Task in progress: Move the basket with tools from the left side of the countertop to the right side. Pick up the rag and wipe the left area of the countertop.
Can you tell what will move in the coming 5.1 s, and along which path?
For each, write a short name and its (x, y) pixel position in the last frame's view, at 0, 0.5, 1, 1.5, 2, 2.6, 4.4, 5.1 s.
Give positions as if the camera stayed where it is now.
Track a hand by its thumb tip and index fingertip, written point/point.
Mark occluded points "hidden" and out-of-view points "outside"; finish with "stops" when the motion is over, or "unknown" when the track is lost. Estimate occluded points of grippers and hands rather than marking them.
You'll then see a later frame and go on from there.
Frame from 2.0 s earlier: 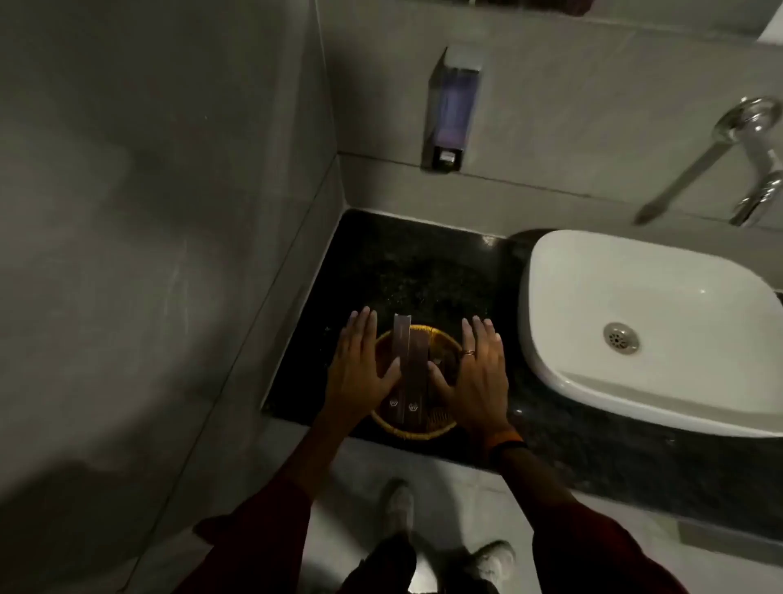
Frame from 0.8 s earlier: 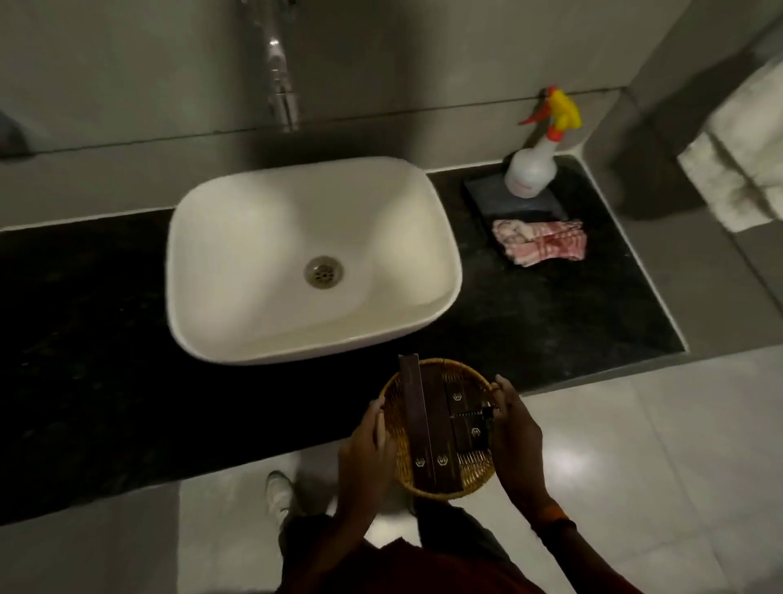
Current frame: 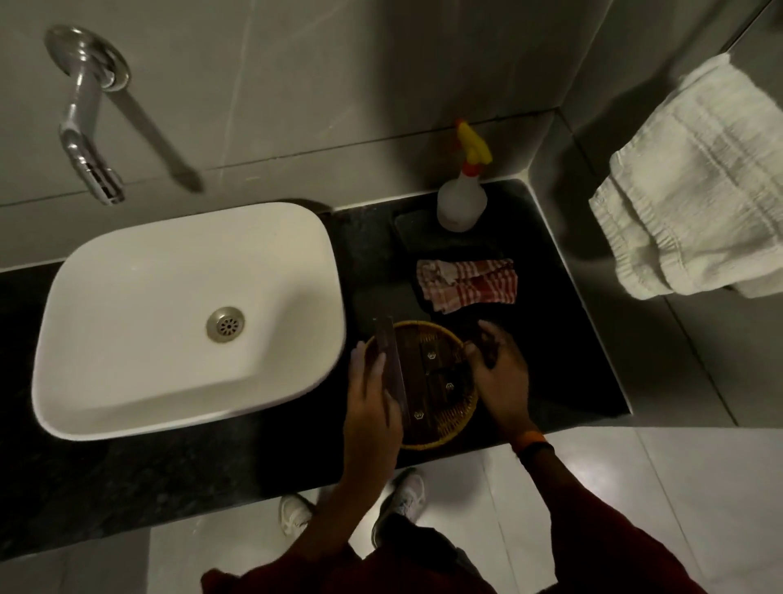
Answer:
red and white checked rag: (467, 283) (470, 280) (416, 249) (18, 470) (31, 484) (63, 408) outside outside
left hand: (385, 389)/(381, 352) (450, 296)/(447, 293) (394, 213)/(404, 224) outside/(13, 430) outside (3, 460)/outside outside outside
right hand: (471, 346)/(479, 323) (489, 288)/(484, 284) (427, 246)/(437, 211) (53, 414)/(26, 426) (56, 458)/(96, 440) (27, 408)/(89, 379) outside/(52, 417) outside

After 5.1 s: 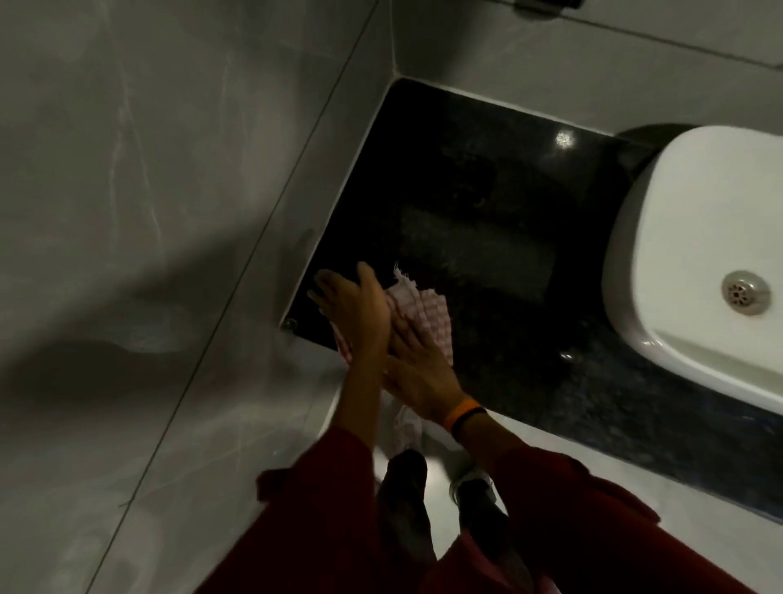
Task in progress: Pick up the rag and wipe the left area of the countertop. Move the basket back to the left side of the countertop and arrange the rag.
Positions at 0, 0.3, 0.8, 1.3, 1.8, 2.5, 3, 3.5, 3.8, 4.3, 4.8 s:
round wicker basket with tools: outside outside outside outside outside outside outside (724, 500) (529, 399) (463, 306) (463, 317)
red and white checked rag: (401, 325) (452, 374) (469, 332) (482, 255) (497, 176) stops
left hand: (359, 268)/(319, 273) (373, 253)/(361, 237) (411, 263)/(397, 236) (411, 267)/(404, 233) (412, 268)/(403, 234) (758, 504)/(757, 442) outside (722, 498)/(736, 439) (503, 387)/(496, 341) (426, 272)/(424, 247) (485, 168)/(466, 167)
right hand: (373, 373)/(366, 332) (443, 408)/(427, 380) (476, 280)/(481, 258) (442, 264)/(456, 227) (463, 194)/(488, 160) outside outside outside (623, 433)/(638, 405) (530, 307)/(550, 292) (526, 164)/(529, 178)

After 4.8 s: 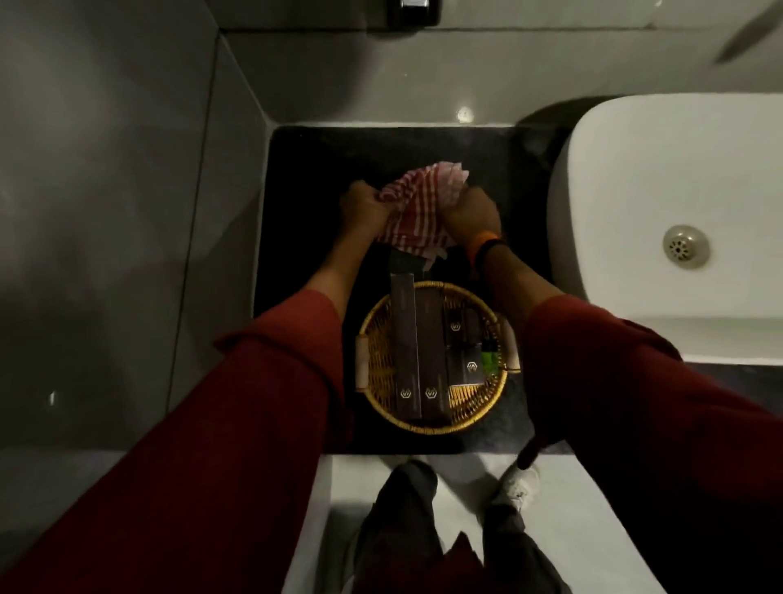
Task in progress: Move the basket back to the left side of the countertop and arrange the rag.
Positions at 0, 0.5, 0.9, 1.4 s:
red and white checked rag: (421, 209) (726, 152) outside outside
left hand: (402, 203)/(383, 206) (667, 130)/(670, 118) outside outside
right hand: (442, 189)/(449, 199) outside outside outside

